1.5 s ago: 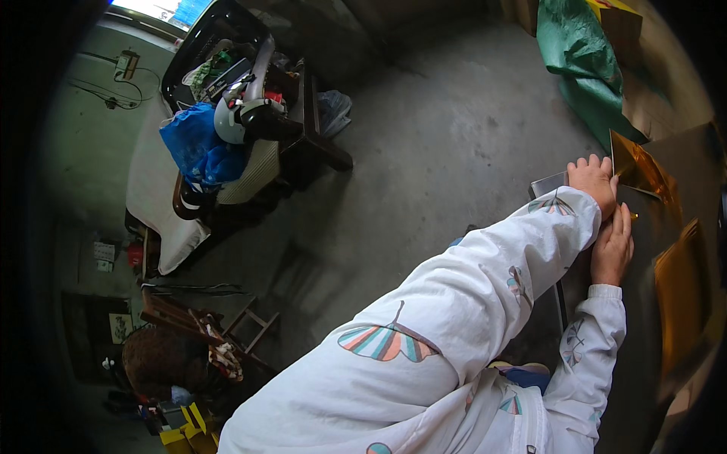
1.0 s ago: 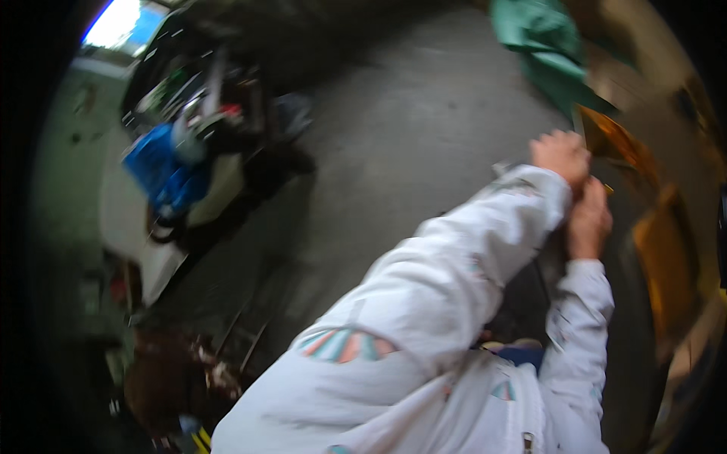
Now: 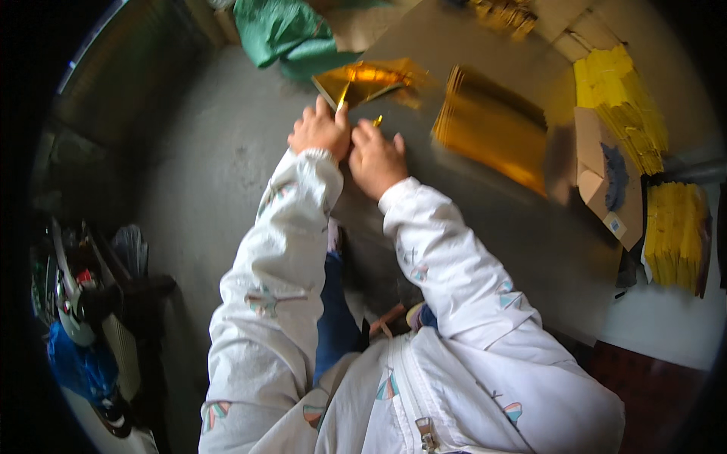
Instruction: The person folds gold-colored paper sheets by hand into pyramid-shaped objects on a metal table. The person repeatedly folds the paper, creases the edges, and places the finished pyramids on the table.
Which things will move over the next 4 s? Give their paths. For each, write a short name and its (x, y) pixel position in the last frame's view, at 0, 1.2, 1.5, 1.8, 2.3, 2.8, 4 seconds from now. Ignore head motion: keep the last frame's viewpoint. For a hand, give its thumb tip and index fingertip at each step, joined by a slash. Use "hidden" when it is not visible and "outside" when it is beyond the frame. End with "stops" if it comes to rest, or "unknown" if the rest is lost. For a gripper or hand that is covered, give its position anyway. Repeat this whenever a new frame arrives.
bundle of folded gold papers: (361, 123) (339, 137) (347, 137) (348, 140) (346, 144) (361, 141) hidden
left hand: (343, 107)/(323, 104) (327, 102)/(326, 103) (329, 111)/(324, 108) (330, 117)/(323, 110) (331, 121)/(320, 108) (352, 133)/(347, 124) (355, 149)/(342, 125)
right hand: (353, 149)/(353, 134) (353, 134)/(354, 115) (352, 138)/(384, 104) (352, 141)/(385, 110) (357, 144)/(353, 129) (370, 138)/(365, 123) (360, 146)/(357, 132)

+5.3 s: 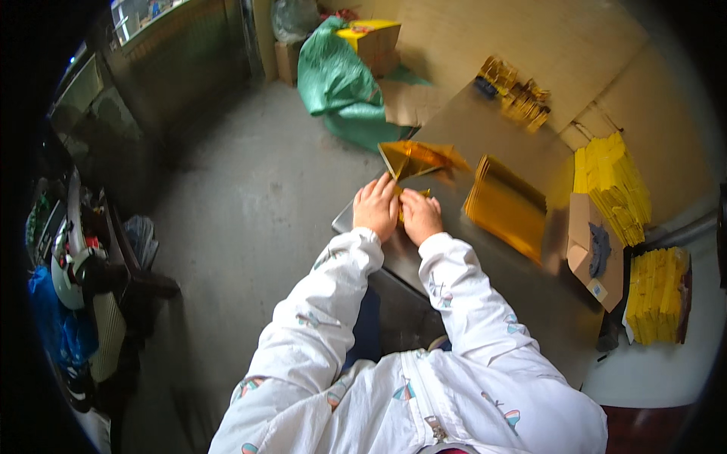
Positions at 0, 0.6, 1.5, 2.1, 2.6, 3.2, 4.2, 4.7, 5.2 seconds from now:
bundle of folded gold papers: (403, 204) (402, 195) (402, 188) (394, 191) (401, 202) (401, 201) (400, 197) stops
left hand: (396, 196)/(392, 181) (400, 196)/(395, 185) (408, 199)/(399, 191) (398, 198)/(393, 186) (397, 197)/(389, 185) (396, 192)/(390, 180) (388, 185)/(380, 172) (390, 180)/(381, 168) (389, 176)/(380, 165)
right hand: (403, 205)/(400, 198) (416, 205)/(410, 195) (417, 201)/(413, 191) (404, 204)/(401, 195) (402, 203)/(411, 187) (405, 200)/(409, 188) (403, 202)/(410, 184) (405, 196)/(412, 177) (403, 189)/(413, 172)

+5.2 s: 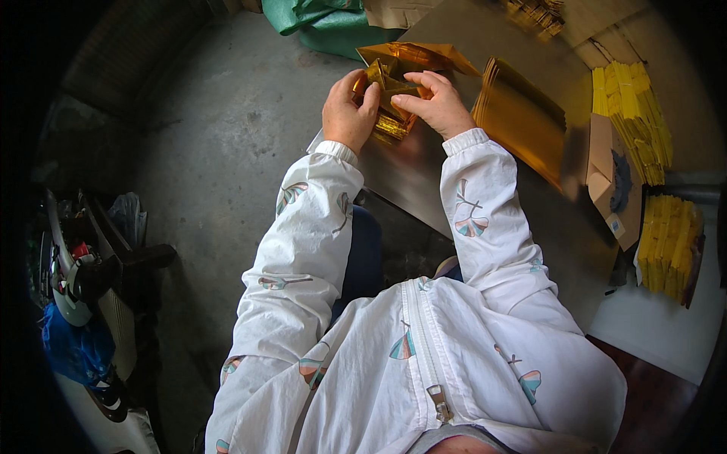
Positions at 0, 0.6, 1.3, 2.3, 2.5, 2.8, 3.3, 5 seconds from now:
creased gold paper piece: (415, 58) (414, 59) (397, 59) (497, 225) (497, 241) (493, 239) (499, 235) (506, 243)
left hand: (374, 84)/(362, 72) (349, 78)/(343, 71) (313, 95)/(308, 86) (478, 213)/(477, 220) (490, 221)/(485, 225) (481, 216)/(477, 217) (478, 232)/(476, 234) (498, 277)/(517, 248)
right hand: (393, 99)/(405, 77) (451, 74)/(462, 56) (432, 69)/(418, 51) (502, 257)/(521, 235) (510, 270)/(514, 253) (525, 244)/(533, 232) (495, 261)/(507, 246) (565, 278)/(572, 263)

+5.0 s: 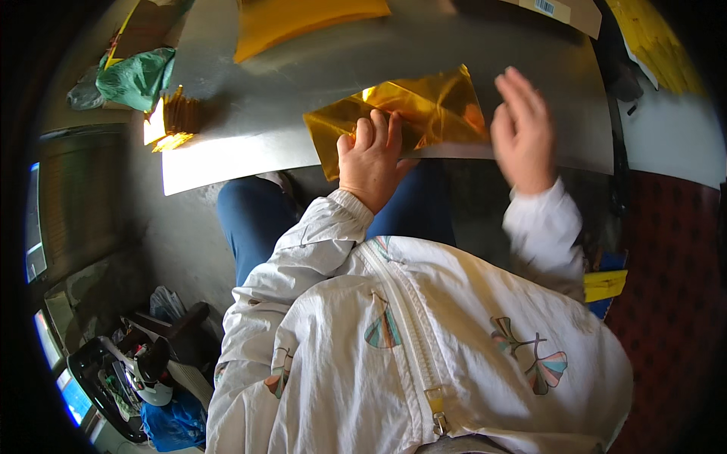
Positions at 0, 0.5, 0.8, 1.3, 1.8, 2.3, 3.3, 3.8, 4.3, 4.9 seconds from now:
creased gold paper piece: (398, 116) (391, 118) (404, 113) (401, 101) (403, 96) (400, 90) (391, 91) stops
left hand: (408, 160)/(397, 115) (351, 178)/(370, 133) (338, 139)/(342, 122) (344, 90)/(337, 86) (354, 101)/(349, 72) (431, 161)/(415, 109) (435, 161)/(420, 107) stops
right hand: (495, 107)/(487, 81) (405, 166)/(410, 121) (419, 146)/(428, 119) (438, 130)/(448, 123) (441, 125)/(433, 105) (432, 131)/(423, 107) (437, 91)/(438, 77) (420, 88)/(441, 69) stops

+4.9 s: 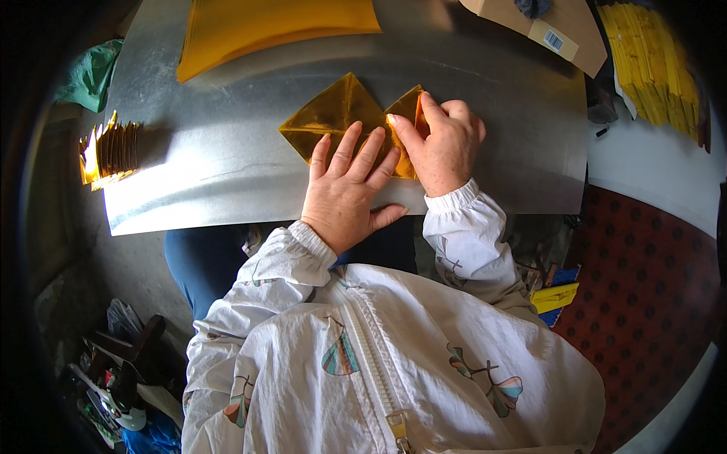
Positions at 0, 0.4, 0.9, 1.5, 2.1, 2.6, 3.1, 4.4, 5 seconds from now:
creased gold paper piece: (363, 123) (364, 123) (364, 123) (367, 129) (368, 153) (367, 154) (368, 153) (327, 147) (459, 69)
right hand: (395, 119)/(421, 97) (396, 118)/(422, 97) (395, 117)/(422, 96) (404, 119)/(429, 96) (402, 140)/(418, 103) (398, 147)/(410, 108) (395, 146)/(406, 107) (348, 212)/(343, 175) (496, 106)/(494, 83)

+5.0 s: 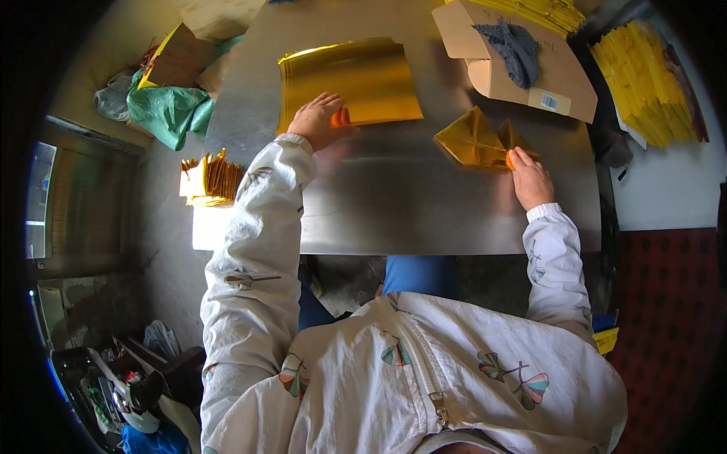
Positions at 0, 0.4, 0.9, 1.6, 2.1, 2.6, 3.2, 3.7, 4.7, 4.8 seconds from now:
creased gold paper piece: (483, 143) (490, 132) (500, 135) stops
gold sheet with white back: (350, 84) (350, 84) (350, 84) (344, 84) (344, 82) (373, 89) (424, 208) (409, 213) (387, 197) (387, 196)
left hand: (351, 130)/(341, 98) (351, 125)/(344, 111) (342, 125)/(342, 108) (344, 133)/(345, 112) (344, 126)/(342, 108) (367, 175)/(331, 130) (381, 261)/(394, 242) (341, 243)/(344, 237) (322, 202)/(314, 210) (322, 200)/(314, 211)
right hand: (515, 169)/(512, 151) (519, 163)/(518, 145) (437, 136)/(442, 113) (387, 125)/(394, 113) (397, 109)/(395, 107) (436, 101)/(442, 112) (420, 257)/(404, 253) (476, 230)/(484, 193) (451, 185)/(455, 192) (451, 184)/(456, 191)

